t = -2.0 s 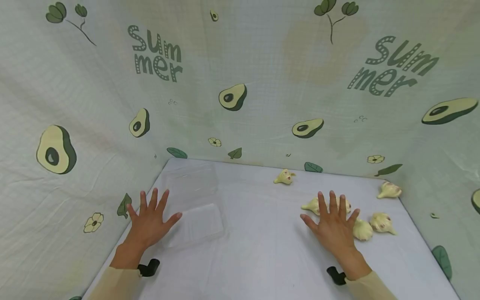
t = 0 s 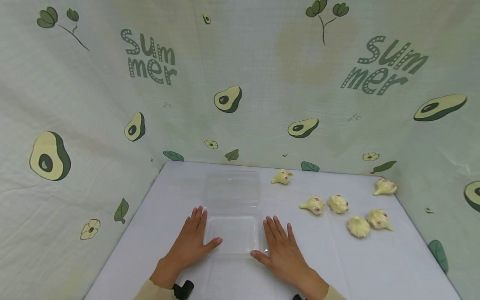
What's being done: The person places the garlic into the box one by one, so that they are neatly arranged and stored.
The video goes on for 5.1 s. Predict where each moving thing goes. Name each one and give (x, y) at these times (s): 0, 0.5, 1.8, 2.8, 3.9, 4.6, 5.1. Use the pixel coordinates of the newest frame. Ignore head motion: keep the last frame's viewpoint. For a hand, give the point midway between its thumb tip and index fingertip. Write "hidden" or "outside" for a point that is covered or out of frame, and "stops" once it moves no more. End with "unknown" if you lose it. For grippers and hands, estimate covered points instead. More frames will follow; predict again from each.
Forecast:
clear plastic clamshell box: (233, 214) (249, 211) (251, 209) stops
left hand: (212, 228) (230, 221) (221, 218) stops

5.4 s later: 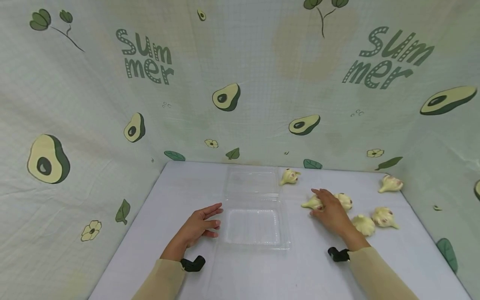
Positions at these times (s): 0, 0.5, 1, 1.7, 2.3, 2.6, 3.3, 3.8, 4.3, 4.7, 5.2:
garlic bulb: (316, 203) (319, 203) (318, 202) (318, 198) (305, 196) (293, 195) (256, 193) (238, 203) (232, 220) (233, 215) (235, 213)
right hand: (316, 202) (320, 204) (319, 203) (319, 198) (307, 195) (295, 196) (258, 192) (238, 203) (235, 214) (238, 215) (235, 217)

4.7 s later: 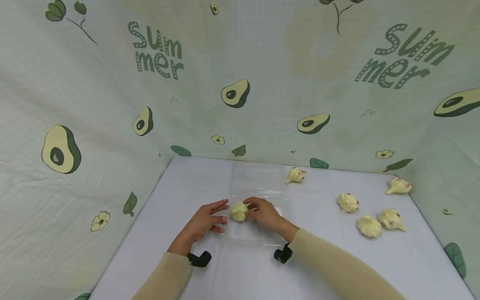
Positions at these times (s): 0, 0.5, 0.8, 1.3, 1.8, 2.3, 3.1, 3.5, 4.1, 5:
right hand: (244, 212) (241, 214) (242, 212) (244, 209) (247, 211) (246, 212) (247, 213) (250, 211) (269, 198) (331, 191)

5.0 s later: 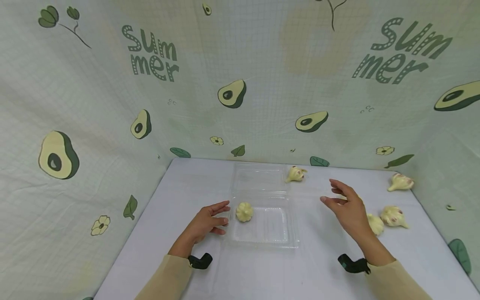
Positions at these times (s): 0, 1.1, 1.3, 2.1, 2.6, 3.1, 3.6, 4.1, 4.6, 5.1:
garlic bulb: (375, 224) (375, 224) (371, 224) (372, 224) (366, 223) (367, 222) (367, 221) (352, 214) (324, 204) (293, 195)
right hand: (331, 190) (388, 213) (384, 215) (376, 221) (378, 222) (376, 219) (377, 219) (361, 211) (330, 200) (296, 192)

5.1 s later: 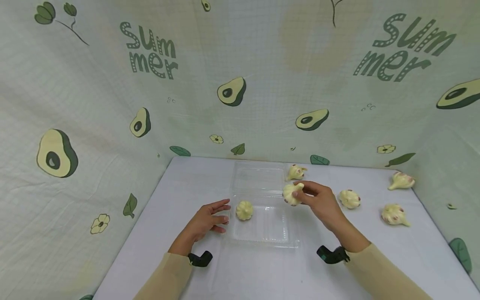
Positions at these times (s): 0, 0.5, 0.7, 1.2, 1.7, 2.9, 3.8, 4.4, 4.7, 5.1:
garlic bulb: (293, 194) (266, 203) (263, 207) stops
right hand: (296, 191) (268, 200) (264, 204) (261, 207) (261, 211) (264, 208) (266, 201) (289, 186) (312, 179) (348, 180)

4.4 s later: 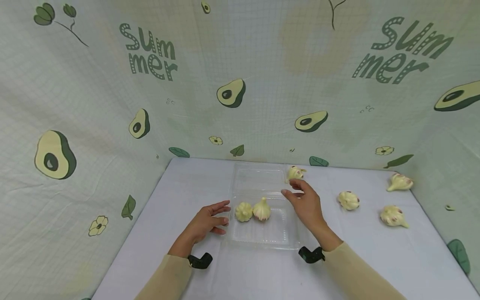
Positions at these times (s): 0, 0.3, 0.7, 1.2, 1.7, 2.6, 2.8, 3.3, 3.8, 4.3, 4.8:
right hand: (289, 187) (311, 180) (347, 181) (360, 191) (355, 195) (349, 202) (348, 203) (347, 204) (349, 204) (355, 202) (356, 201)

